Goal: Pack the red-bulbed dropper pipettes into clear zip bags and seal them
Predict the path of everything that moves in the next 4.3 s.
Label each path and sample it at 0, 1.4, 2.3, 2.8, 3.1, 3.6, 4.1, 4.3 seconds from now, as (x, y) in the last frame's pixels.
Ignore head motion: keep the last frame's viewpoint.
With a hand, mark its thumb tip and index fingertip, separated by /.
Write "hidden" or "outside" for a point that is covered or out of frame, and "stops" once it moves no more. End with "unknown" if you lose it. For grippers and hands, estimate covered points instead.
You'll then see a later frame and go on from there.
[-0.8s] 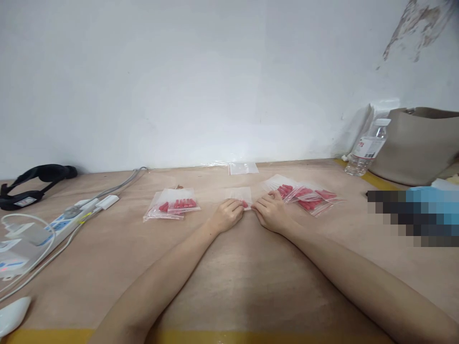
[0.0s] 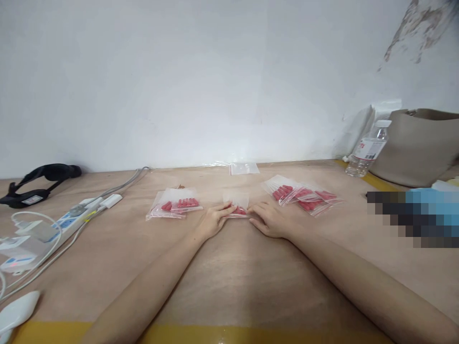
clear zip bag of red-bulbed pipettes: (237, 204) (190, 200) (190, 200) (190, 200) (190, 200) (190, 200) hidden hidden
clear zip bag of red-bulbed pipettes: (281, 188) (244, 200) (244, 196) (250, 199) (248, 199) (236, 197) (193, 200) (196, 198)
clear zip bag of red-bulbed pipettes: hidden (292, 188) (292, 188) (292, 188) (292, 188) (287, 189) (279, 190) (255, 195)
left hand: (228, 214)/(237, 206) (241, 213)/(246, 209) (256, 210)/(254, 214) (223, 208)/(221, 212) (233, 217)/(232, 204) (227, 203)/(233, 195) (188, 214)/(196, 207) (204, 219)/(207, 204)
right hand: (257, 219)/(250, 216) (263, 209)/(259, 207) (262, 208)/(262, 212) (272, 206)/(272, 209) (267, 206)/(265, 208) (287, 203)/(284, 192) (277, 196)/(275, 195) (254, 208)/(249, 206)

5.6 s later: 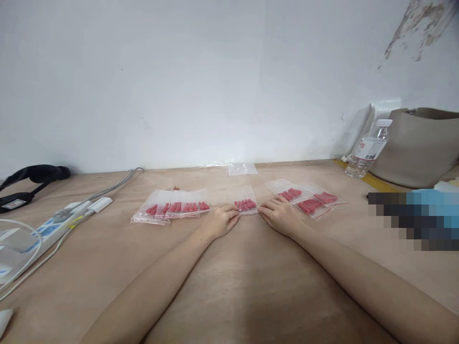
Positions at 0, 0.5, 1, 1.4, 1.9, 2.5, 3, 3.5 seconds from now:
clear zip bag of red-bulbed pipettes: (243, 200) (244, 199) (243, 200) (243, 204) (242, 205) (203, 203) stops
clear zip bag of red-bulbed pipettes: (285, 192) (285, 192) (285, 192) (285, 192) (285, 192) (276, 193) (254, 201) (255, 201)
left hand: (240, 216)/(242, 216) (252, 213)/(255, 211) (251, 212)/(252, 214) (231, 215)/(227, 219) (240, 219)/(244, 210) (201, 211)/(209, 209) (228, 222)/(233, 210) (249, 217)/(256, 214)
right hand: (263, 210)/(259, 213) (263, 208)/(260, 211) (263, 209)/(261, 212) (263, 211)/(261, 215) (260, 219)/(258, 214) (278, 210)/(263, 201) (256, 216)/(254, 203) (272, 212)/(264, 210)

